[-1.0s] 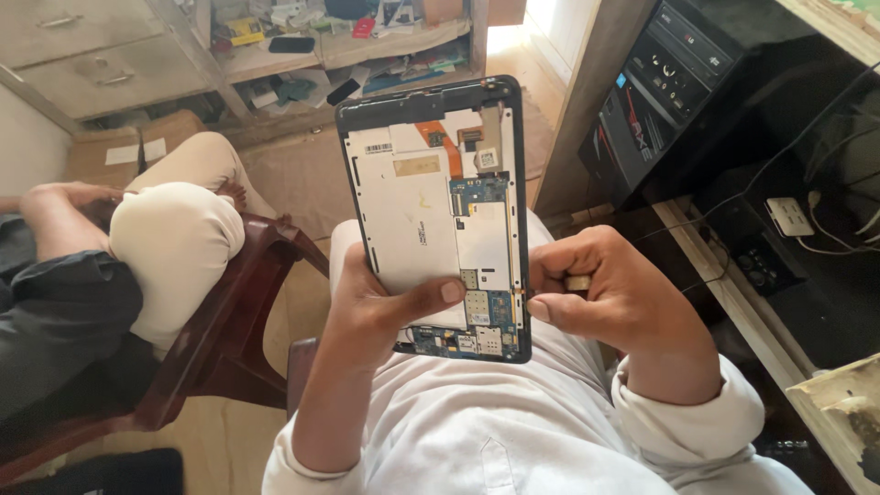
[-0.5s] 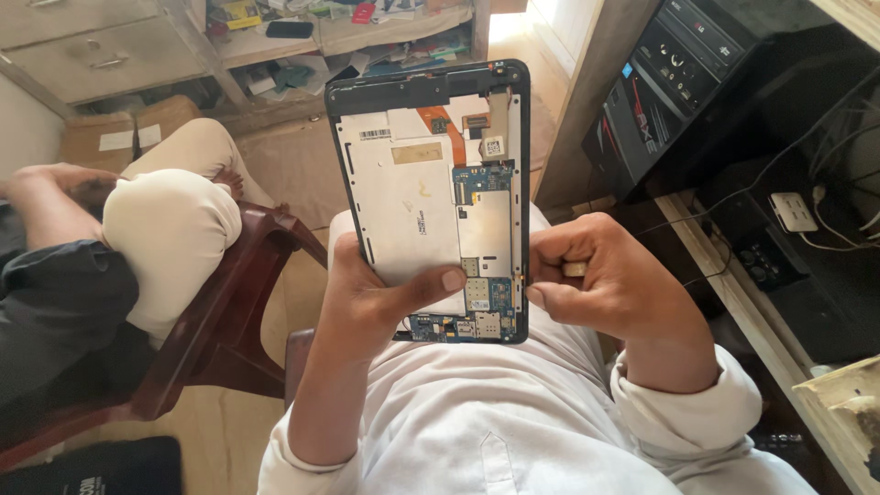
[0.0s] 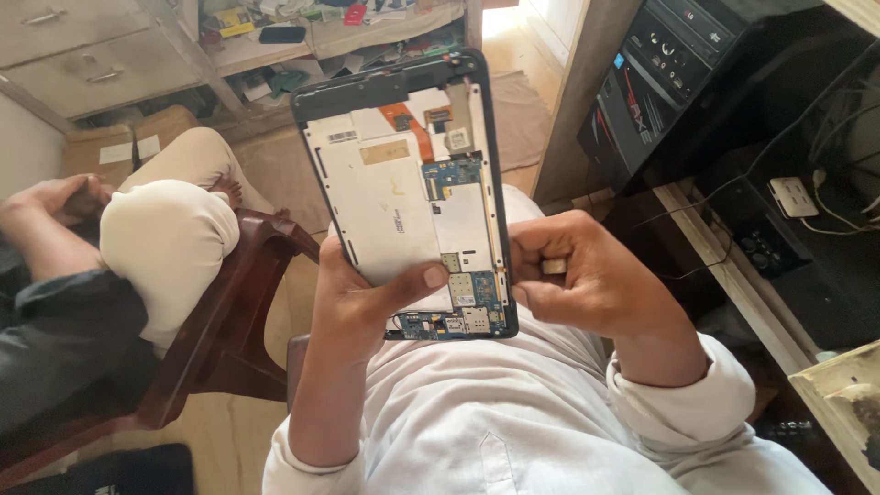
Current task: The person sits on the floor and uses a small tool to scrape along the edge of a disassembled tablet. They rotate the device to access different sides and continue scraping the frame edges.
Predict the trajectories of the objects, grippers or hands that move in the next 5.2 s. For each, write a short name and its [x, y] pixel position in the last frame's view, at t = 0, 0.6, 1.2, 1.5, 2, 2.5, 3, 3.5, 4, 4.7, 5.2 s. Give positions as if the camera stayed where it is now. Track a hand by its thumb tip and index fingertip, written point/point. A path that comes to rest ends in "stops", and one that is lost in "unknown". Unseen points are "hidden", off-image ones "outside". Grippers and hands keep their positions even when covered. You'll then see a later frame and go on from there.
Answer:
disassembled tablet: [410, 199] [400, 194] [418, 206] [492, 255] [508, 283] [484, 245] [458, 224] [460, 241] [398, 332] [359, 263] [562, 253]
small cream oval tool: [553, 265] [550, 264] [568, 284] [589, 328] [599, 355] [629, 303] [624, 295] [615, 335] [627, 351] hidden hidden
left hand: [442, 274]/[439, 232] [437, 269]/[432, 231] [420, 264]/[424, 217] [469, 292]/[510, 259] [485, 308]/[533, 286] [468, 277]/[508, 257] [442, 255]/[475, 244] [448, 282]/[479, 274] [454, 345]/[456, 313] [407, 294]/[400, 279] [709, 272]/[721, 155]
right hand: [516, 299]/[505, 292] [520, 302]/[518, 289] [518, 335]/[544, 326] [545, 384]/[576, 371] [551, 413]/[571, 399] [563, 324]/[561, 312] [556, 280]/[557, 230] [526, 376]/[537, 295] [536, 330]/[549, 295] [511, 308]/[522, 280] [582, 234]/[568, 243]

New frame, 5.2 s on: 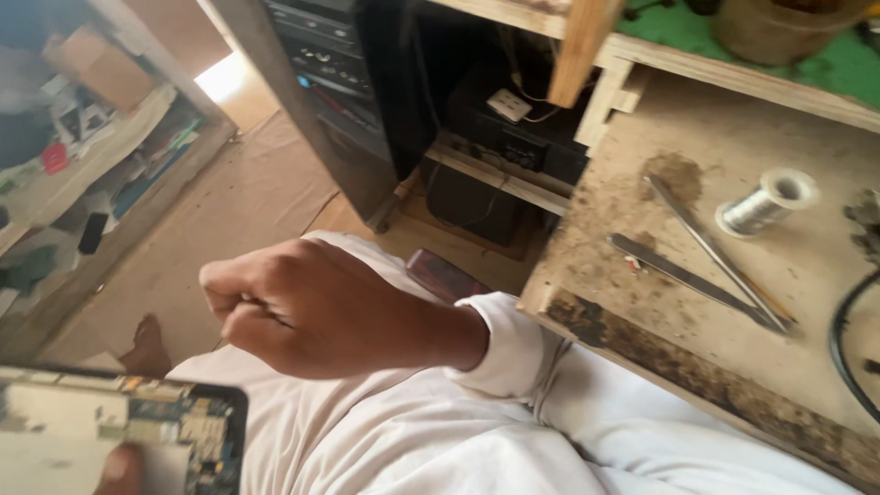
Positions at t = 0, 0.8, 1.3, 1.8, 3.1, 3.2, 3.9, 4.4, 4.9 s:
disassembled tablet: [103, 440] hidden hidden hidden [166, 326] [175, 340] [201, 366] [248, 424] [296, 416]
left hand: [309, 314]/[257, 206] [611, 224]/[620, 178] [599, 303]/[605, 276] [570, 390]/[572, 367] outside outside outside [270, 452]/[278, 411] [288, 459]/[304, 405]
right hand: [244, 322]/[253, 329] [628, 262]/[593, 300] [302, 230]/[276, 247] [214, 415]/[205, 395] [219, 355]/[219, 329] [219, 350]/[217, 318] [251, 360]/[238, 350] [284, 392]/[279, 401] [297, 373]/[288, 381]

